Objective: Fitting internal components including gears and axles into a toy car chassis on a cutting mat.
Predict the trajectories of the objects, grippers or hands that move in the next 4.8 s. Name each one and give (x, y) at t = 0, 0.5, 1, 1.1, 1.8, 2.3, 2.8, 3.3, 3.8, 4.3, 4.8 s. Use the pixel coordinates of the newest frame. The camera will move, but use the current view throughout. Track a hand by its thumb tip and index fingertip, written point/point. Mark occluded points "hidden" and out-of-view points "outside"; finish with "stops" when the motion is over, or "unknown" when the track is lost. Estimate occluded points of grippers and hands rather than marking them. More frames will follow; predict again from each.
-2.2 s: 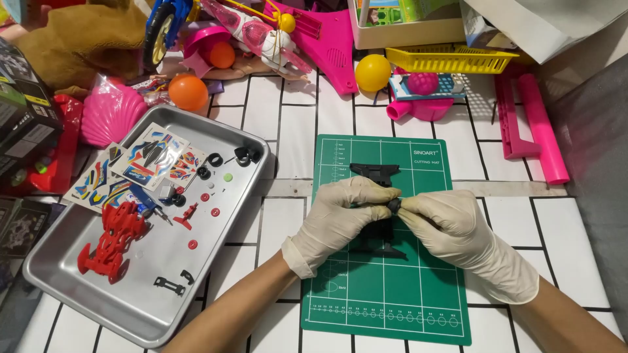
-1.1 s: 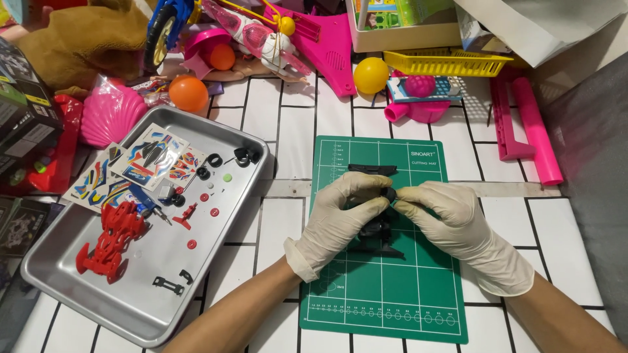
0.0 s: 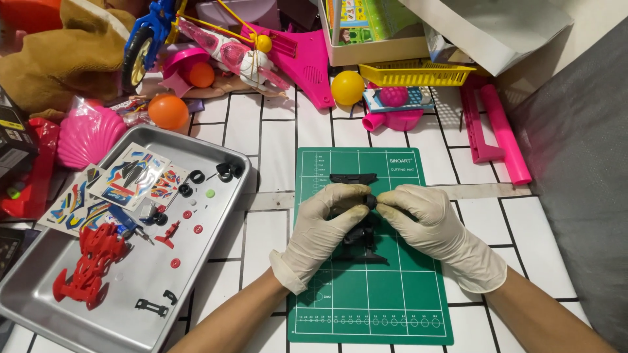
left hand: (373, 207)/(368, 187) (372, 213)/(367, 195) (372, 215)/(370, 196) (372, 215)/(368, 198) (375, 214)/(371, 198) (374, 211)/(367, 191) (374, 214)/(369, 196) (374, 215)/(370, 197) (377, 219)/(370, 199) (375, 211)/(371, 191) (374, 209)/(368, 193)
right hand: (377, 202)/(378, 204) (377, 203)/(375, 210) (379, 204)/(377, 215) (379, 206)/(376, 215) (382, 205)/(378, 212) (382, 205)/(378, 214) (381, 207)/(377, 216) stops

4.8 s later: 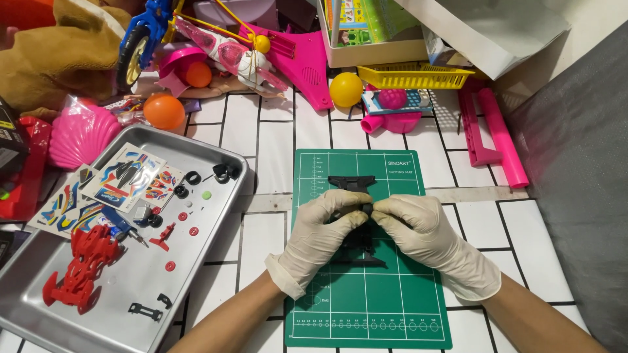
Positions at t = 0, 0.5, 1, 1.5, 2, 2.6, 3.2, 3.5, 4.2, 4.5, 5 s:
left hand: (372, 213)/(367, 197) (373, 221)/(366, 204) (375, 224)/(365, 206) (375, 226)/(368, 210) (377, 227)/(370, 211) (368, 212)/(363, 187) (370, 217)/(367, 202) (373, 222)/(367, 208) (371, 216)/(367, 195) (370, 219)/(365, 203) (364, 205)/(359, 186)

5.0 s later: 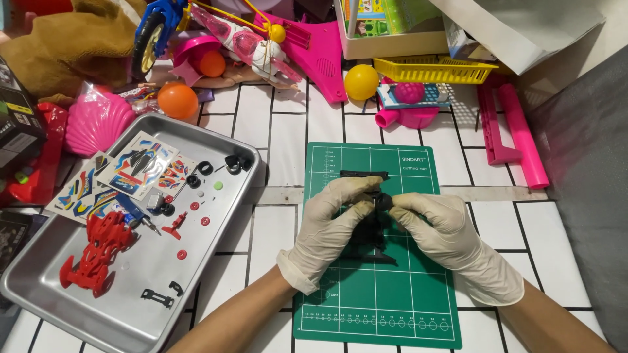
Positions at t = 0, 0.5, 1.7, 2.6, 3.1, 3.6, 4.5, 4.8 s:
small black wheel: (384, 202) (384, 207) (383, 207) (382, 206) (376, 200) (379, 206) (394, 202) (402, 191)
thin metal axle: hidden hidden hidden hidden (391, 204) (410, 203) (407, 184) (406, 178)
left hand: (380, 201)/(376, 181) (384, 211)/(382, 195) (383, 211)/(380, 190) (385, 216)/(383, 192) (381, 209)/(379, 188) (384, 217)/(382, 193) (384, 211)/(382, 191) (358, 186)/(359, 170)
right hand: (396, 206)/(392, 205) (392, 211)/(389, 217) (395, 208)/(390, 218) (393, 210)/(388, 217) (385, 214)/(386, 200) (396, 209)/(395, 200) (389, 201)/(394, 195) (397, 189)/(402, 182)

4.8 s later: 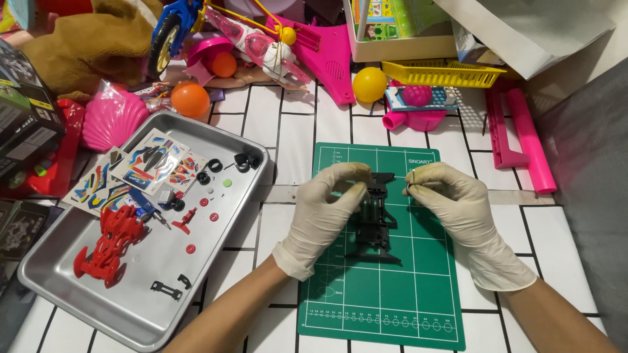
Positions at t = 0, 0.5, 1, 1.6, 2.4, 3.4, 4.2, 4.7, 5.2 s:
thin metal axle: (413, 177) hidden hidden hidden (403, 192) (402, 189) (403, 189) (403, 188) (398, 194)
small black wheel: (253, 162) hidden hidden (295, 154) (354, 188) hidden hidden hidden hidden
left hand: (365, 184)/(366, 168) (243, 155)/(244, 155) (250, 161)/(251, 165) (292, 160)/(298, 149) (352, 196)/(358, 183) (358, 193)/(360, 180) (360, 191)/(361, 179) stops
right hand: (403, 188)/(408, 181) (412, 184)/(414, 174) (410, 185)/(408, 177) (416, 187)/(409, 182) (417, 191)/(408, 186) (420, 188)/(409, 185) (422, 188)/(410, 185) (422, 187)/(410, 184) (410, 193)/(402, 187)

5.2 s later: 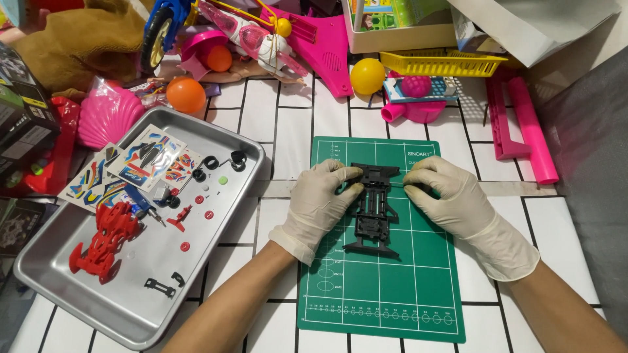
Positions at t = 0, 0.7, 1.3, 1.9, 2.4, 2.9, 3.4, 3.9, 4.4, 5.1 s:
small black wheel: hidden hidden (342, 183) (350, 178) (350, 177) (357, 178) stops

